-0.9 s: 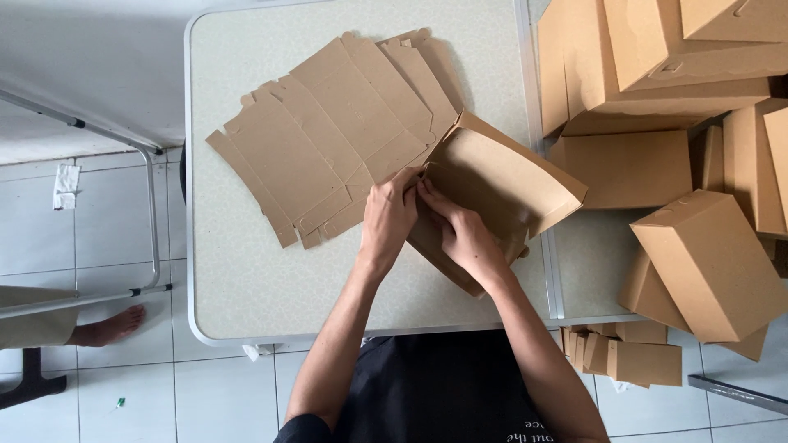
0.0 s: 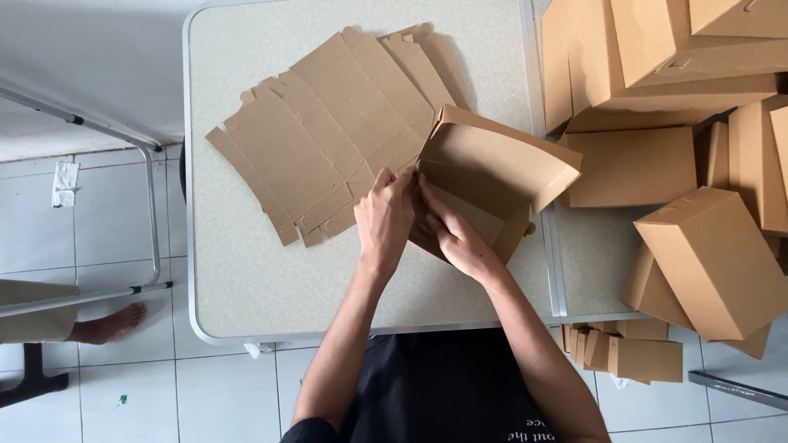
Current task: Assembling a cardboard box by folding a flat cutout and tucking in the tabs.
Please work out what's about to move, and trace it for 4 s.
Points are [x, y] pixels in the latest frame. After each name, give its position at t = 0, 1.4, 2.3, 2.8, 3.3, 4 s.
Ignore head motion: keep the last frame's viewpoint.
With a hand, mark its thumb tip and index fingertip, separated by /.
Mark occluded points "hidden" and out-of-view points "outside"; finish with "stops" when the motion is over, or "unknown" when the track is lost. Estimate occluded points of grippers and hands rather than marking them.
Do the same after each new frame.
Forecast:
left hand: [400, 191]/[415, 170] [410, 177]/[409, 172] [413, 180]/[424, 172] [398, 187]/[400, 167] [397, 191]/[405, 171] [423, 173]/[415, 172]
right hand: [430, 217]/[419, 178] [417, 220]/[417, 173] [424, 224]/[423, 174] [415, 230]/[411, 181] [406, 233]/[407, 178] [417, 225]/[426, 172]

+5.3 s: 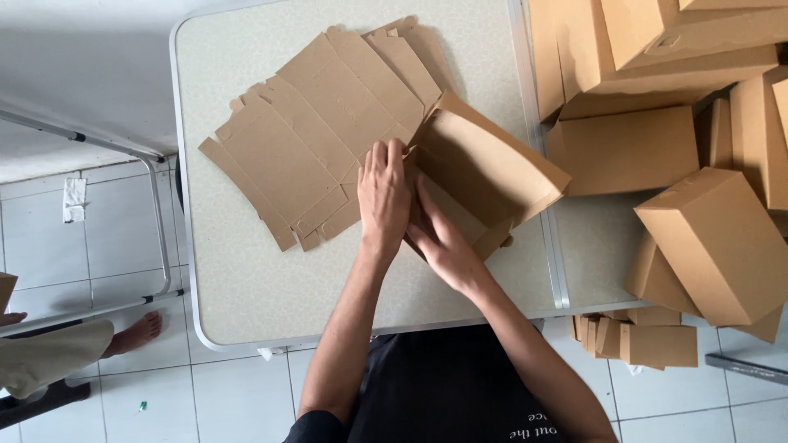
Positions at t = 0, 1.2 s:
partly folded brown cardboard box: [474, 182] [426, 193]
left hand: [398, 167]/[404, 155] [453, 244]/[436, 252]
right hand: [406, 231]/[415, 178] [492, 205]/[490, 180]

